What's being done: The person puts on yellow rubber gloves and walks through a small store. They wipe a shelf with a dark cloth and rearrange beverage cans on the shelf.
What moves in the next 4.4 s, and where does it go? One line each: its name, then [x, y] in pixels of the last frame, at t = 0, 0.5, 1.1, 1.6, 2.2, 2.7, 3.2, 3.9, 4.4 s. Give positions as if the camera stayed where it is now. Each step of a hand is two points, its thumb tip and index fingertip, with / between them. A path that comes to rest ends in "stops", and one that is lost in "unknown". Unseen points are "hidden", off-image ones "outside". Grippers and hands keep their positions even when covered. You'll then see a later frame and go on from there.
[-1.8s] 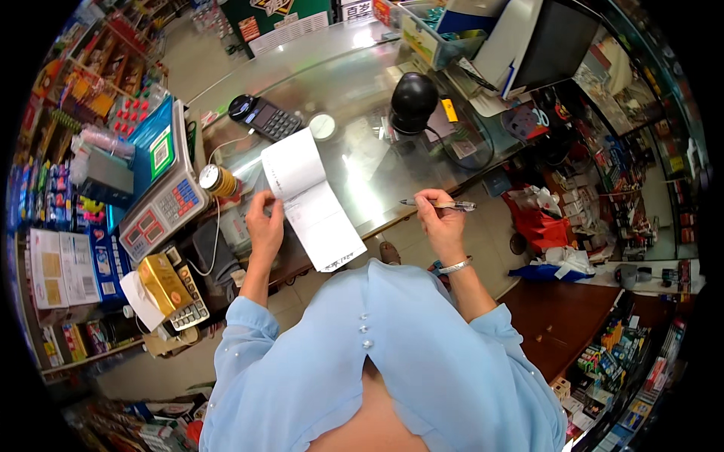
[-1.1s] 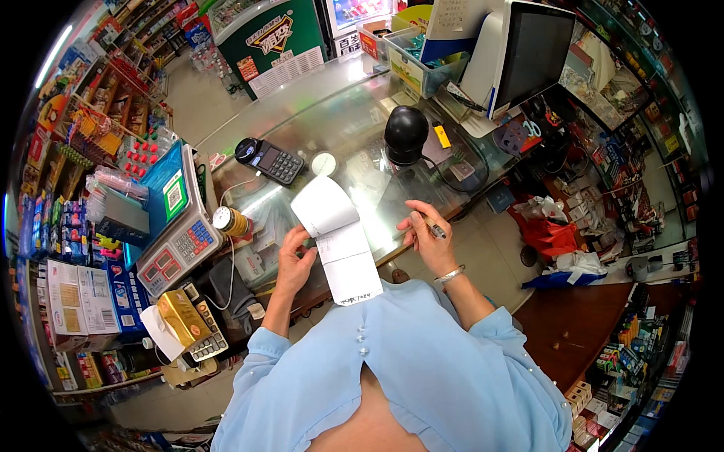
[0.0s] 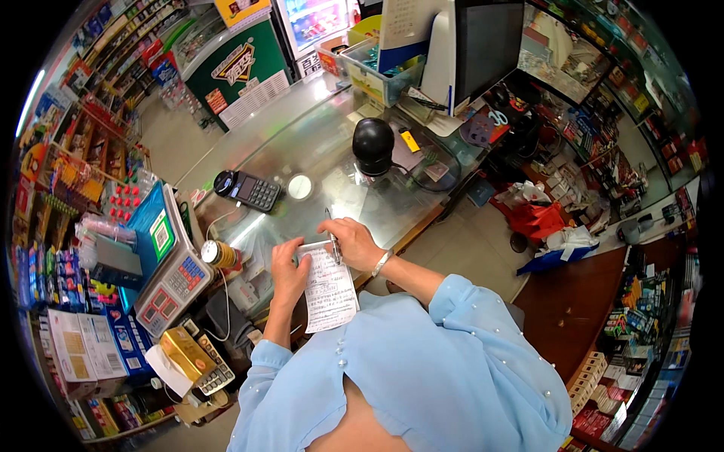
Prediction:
white paper notepad: [326, 284] [346, 256] [521, 231] [521, 97] [504, 100] stops
ballpoint pen: [334, 237] [387, 251] [547, 239] [538, 111] [520, 101] [539, 155] [432, 243] [414, 248] hidden
left hand: [306, 255]/[302, 240] [306, 231]/[308, 227] [350, 263]/[352, 253] [360, 254]/[354, 241] [363, 253]/[349, 238] [370, 253]/[357, 239] [406, 293]/[393, 269] [341, 368]/[329, 360] [352, 352]/[341, 346]
right hand: [329, 244]/[323, 229] [364, 250]/[366, 239] [540, 224]/[540, 221] [529, 100]/[530, 101] [513, 94]/[519, 89] [528, 144]/[526, 139] [422, 256]/[433, 257] [410, 258]/[422, 254] [375, 216]/[385, 215]

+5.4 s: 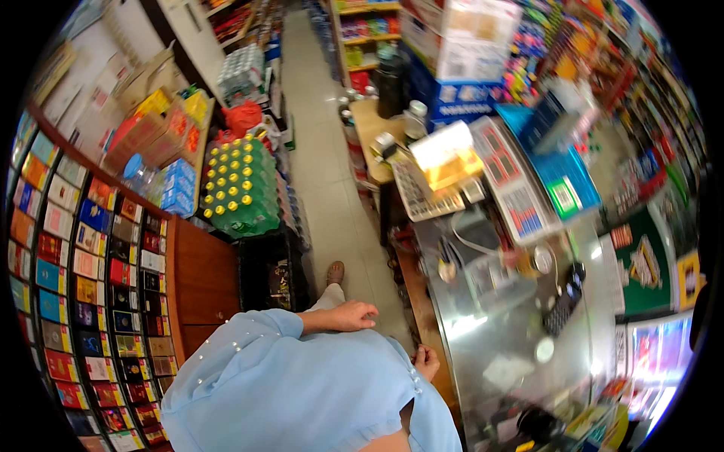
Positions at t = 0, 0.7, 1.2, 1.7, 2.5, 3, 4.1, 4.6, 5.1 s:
left hand: [373, 325]/[375, 315] [288, 173]/[290, 171] [288, 117]/[287, 116] [307, 77]/[310, 79] [300, 43]/[301, 44] [289, 24]/[291, 24] [280, 9]/[280, 10] [284, 5]/[284, 6] outside
right hand: [420, 347]/[418, 347] [294, 153]/[297, 156] [287, 96]/[289, 99] [317, 66]/[316, 69] [313, 32]/[313, 34] [309, 23]/[309, 25] [309, 12]/[311, 13] [308, 3]/[310, 5] outside

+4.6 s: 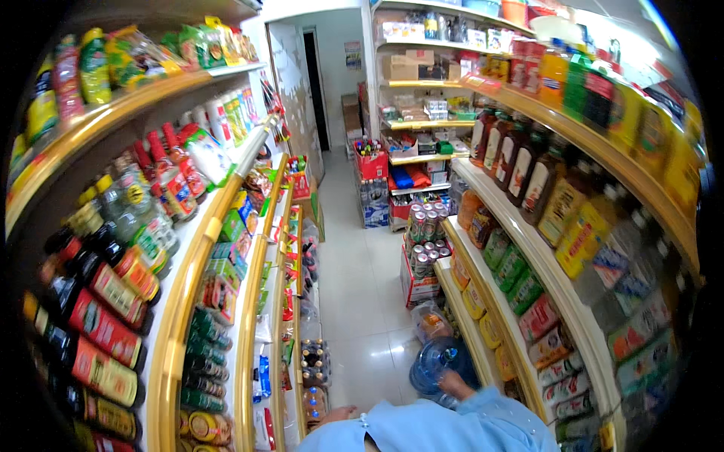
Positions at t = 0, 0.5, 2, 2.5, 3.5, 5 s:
left hand: [353, 420]/[348, 407] [333, 291]/[327, 284] [323, 151]/[324, 151] [330, 134]/[330, 135] [318, 118]/[316, 121] [299, 122]/[298, 125]
right hand: [437, 378]/[438, 380] [357, 264]/[358, 266] [346, 148]/[346, 149] [330, 125]/[329, 127] [307, 116]/[306, 118] [299, 105]/[298, 106]

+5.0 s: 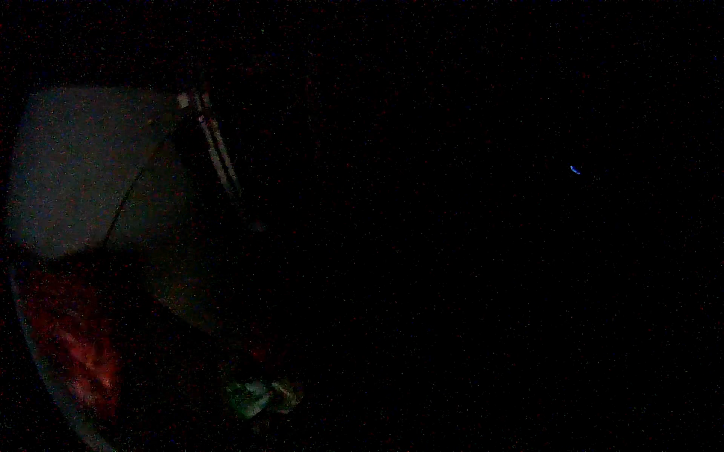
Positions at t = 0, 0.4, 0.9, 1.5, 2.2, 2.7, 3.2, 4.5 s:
left hand: [338, 375]/[334, 363] [298, 335]/[301, 326] [234, 270]/[240, 265] [264, 283]/[264, 285] [215, 235]/[217, 235] [198, 215]/[200, 216] [184, 179]/[183, 182] [170, 130]/[168, 134]
right hand: [354, 306]/[350, 300] [370, 263]/[372, 255] [496, 212]/[513, 210] [410, 209]/[418, 213] [220, 186]/[223, 184] [190, 155]/[192, 155] [156, 154]/[156, 153] [172, 96]/[172, 97]

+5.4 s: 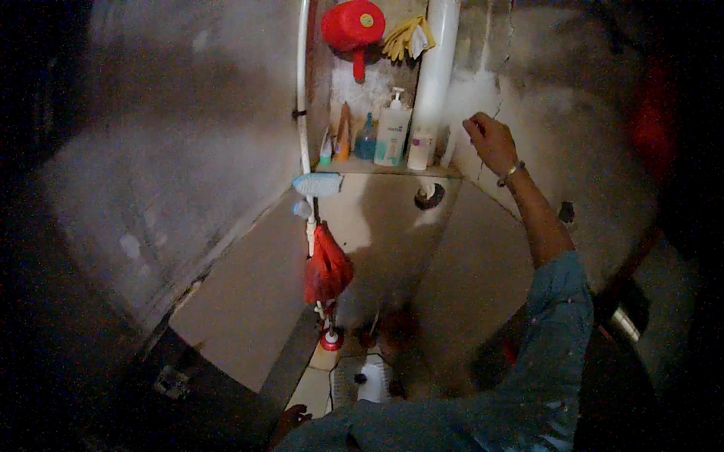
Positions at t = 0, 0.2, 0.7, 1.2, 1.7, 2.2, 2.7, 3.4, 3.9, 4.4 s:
yellow rubber glove: [402, 37] [402, 37] [402, 37] [402, 37] [401, 40] [404, 42] [406, 44] [372, 265] [306, 366] [333, 366]
yellow rubber glove: hidden hidden hidden hidden hidden hidden hidden [429, 46] [405, 48] [392, 24]
left hand: [311, 415]/[306, 407] [326, 396]/[318, 390] [370, 348]/[359, 347] [371, 345]/[359, 345] [370, 346]/[359, 347] [350, 297]/[338, 291] [364, 281]/[356, 273] [392, 248]/[373, 238] [305, 347]/[298, 348] [335, 337]/[322, 341]
right hand: [465, 121]/[469, 126] [459, 78]/[465, 84] [428, 34]/[428, 28] [431, 18]/[430, 15] [414, 11]/[417, 4] [410, 17]/[408, 5] [421, 19]/[412, 9] [390, 203]/[377, 199] [412, 23]/[405, 11] [413, 5]/[411, 4]

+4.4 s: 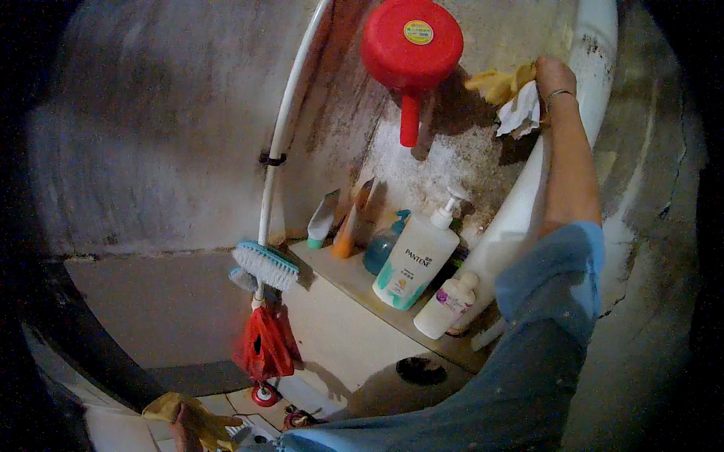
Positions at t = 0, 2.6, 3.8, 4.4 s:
yellow rubber glove: [195, 418] [127, 344] hidden hidden
left hand: [188, 405]/[180, 396] [123, 367]/[115, 349] unknown
right hand: [547, 70]/[545, 70] [324, 119]/[312, 90] unknown

